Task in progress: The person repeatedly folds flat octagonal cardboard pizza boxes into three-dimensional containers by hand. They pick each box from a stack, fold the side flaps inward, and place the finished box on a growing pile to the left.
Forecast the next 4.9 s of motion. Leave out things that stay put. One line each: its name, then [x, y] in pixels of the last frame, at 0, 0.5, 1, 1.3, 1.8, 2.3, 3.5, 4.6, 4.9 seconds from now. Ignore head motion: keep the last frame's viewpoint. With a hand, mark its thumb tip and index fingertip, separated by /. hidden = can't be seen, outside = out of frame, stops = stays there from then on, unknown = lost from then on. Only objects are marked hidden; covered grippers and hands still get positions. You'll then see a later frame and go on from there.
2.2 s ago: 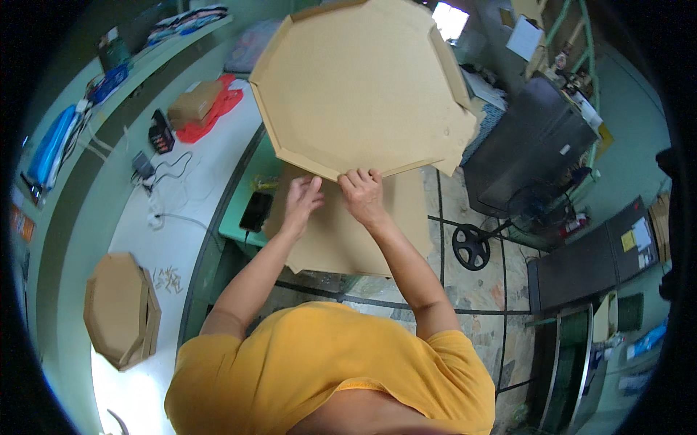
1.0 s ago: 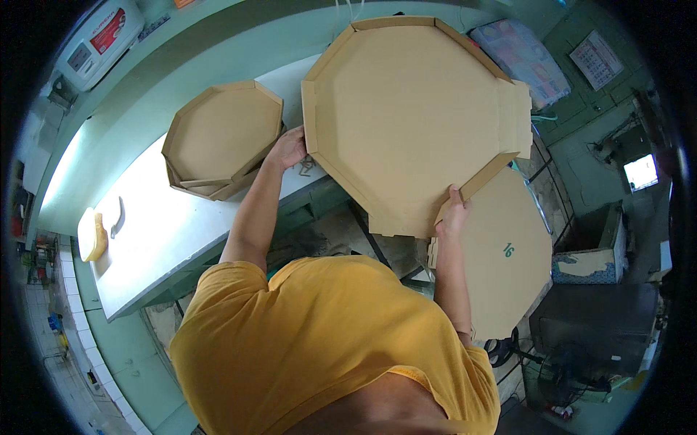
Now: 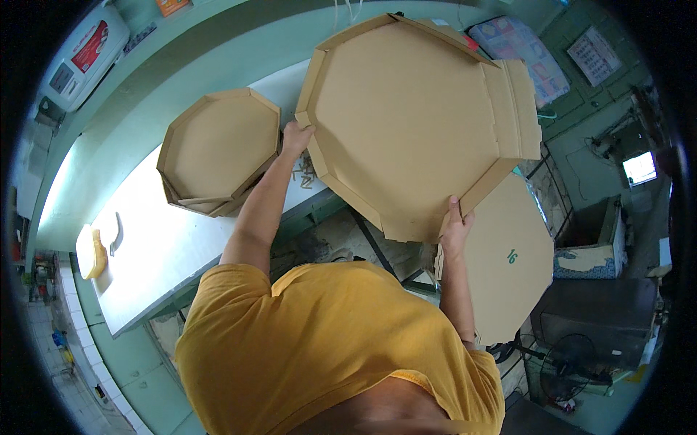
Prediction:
folded octagonal cardboard pizza box: [408, 126] [400, 139] [481, 171] [508, 250] [503, 261] [503, 257] [512, 246] [537, 170] [522, 172]
left hand: [314, 128]/[310, 124] [294, 113]/[305, 118] [307, 139]/[300, 143] [392, 131]/[387, 135] [456, 259]/[462, 254] [460, 257]/[461, 255] [466, 271]/[472, 261] [455, 189]/[457, 186] [421, 178]/[421, 157]
right hand: [455, 197]/[455, 192] [452, 196]/[454, 195] [500, 241]/[499, 240] [501, 302]/[498, 304] [489, 313]/[493, 306] [477, 305]/[491, 294] [475, 293]/[483, 287] [560, 279]/[593, 284] [558, 266]/[559, 256]

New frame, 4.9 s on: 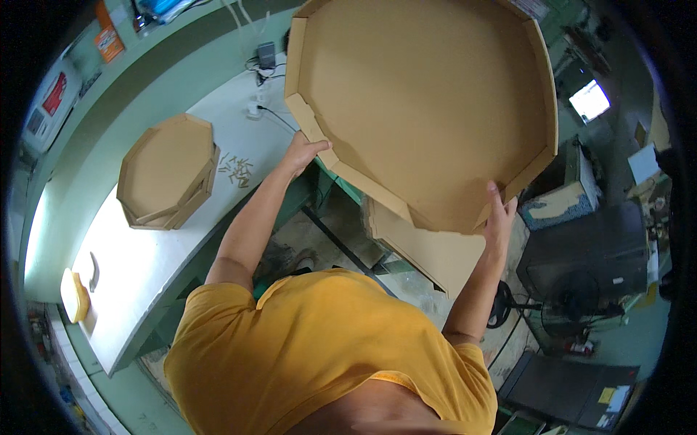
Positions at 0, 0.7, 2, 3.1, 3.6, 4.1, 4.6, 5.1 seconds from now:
folded octagonal cardboard pizza box: [420, 107] [315, 119] [323, 126] [445, 204] [447, 202] [452, 196] [451, 195] [467, 94]
left hand: [331, 144]/[329, 128] [241, 156]/[246, 161] [237, 147]/[239, 143] [398, 218]/[398, 214] [396, 224]/[403, 219] [405, 213]/[404, 207] [403, 224]/[404, 215] [405, 161]/[401, 154]
right hand: [491, 182]/[493, 176] [363, 157]/[365, 153] [383, 166]/[385, 163] [444, 254]/[449, 252] [428, 281]/[448, 254] [445, 246]/[449, 250] [429, 250]/[434, 247] [418, 186]/[424, 178]

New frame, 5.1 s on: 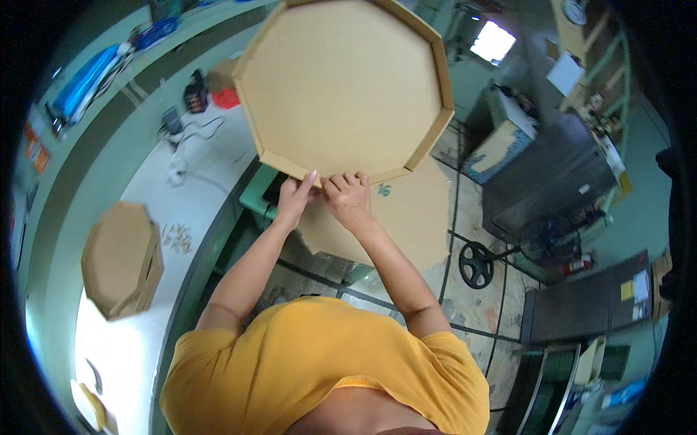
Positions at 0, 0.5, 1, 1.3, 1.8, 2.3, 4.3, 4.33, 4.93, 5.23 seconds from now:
folded octagonal cardboard pizza box: [344, 87] [268, 125] [232, 158] [221, 162] [217, 162] [224, 172] [112, 256] stops
left hand: [309, 173]/[306, 168] [218, 198]/[218, 190] [175, 210]/[185, 211] [167, 209]/[169, 212] [170, 202]/[166, 203] [158, 204]/[169, 203] [349, 252]/[357, 223] [349, 259]/[359, 228] [321, 196]/[307, 174] [318, 198]/[304, 176]
right hand: [330, 191]/[331, 181] [362, 141]/[365, 134] [296, 172]/[297, 171] [279, 175]/[280, 168] [277, 177]/[278, 173] [286, 176]/[288, 177] [410, 373]/[405, 379] [411, 374]/[406, 380] [413, 361]/[408, 368] [408, 354]/[406, 361]

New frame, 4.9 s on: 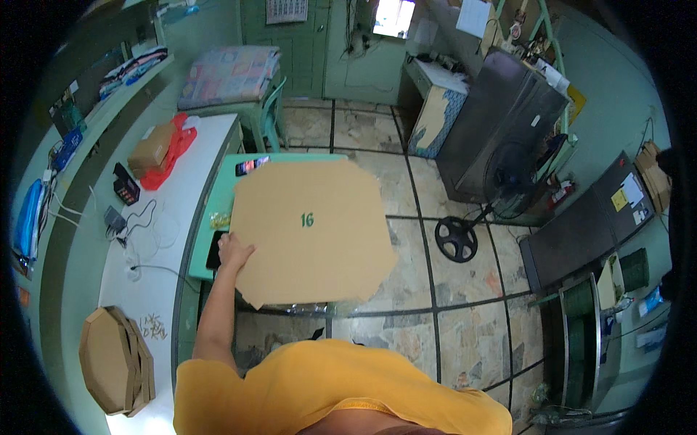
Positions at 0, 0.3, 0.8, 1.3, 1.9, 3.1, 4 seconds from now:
flat octagonal cardboard box blank marked 16: [310, 228] [311, 228] [308, 229] [301, 212] [296, 195] [335, 138] [304, 236]
left hand: [253, 247]/[234, 231] [252, 249]/[233, 234] [238, 225]/[228, 228] [208, 203]/[213, 199] [178, 186]/[188, 173] [211, 149]/[197, 133] [261, 248]/[242, 233]
right hand: [414, 367]/[412, 375] [405, 362]/[405, 370] [371, 216]/[380, 213] [381, 206]/[380, 197] [396, 164]/[381, 160] [452, 144]/[444, 139] [373, 261]/[356, 252]

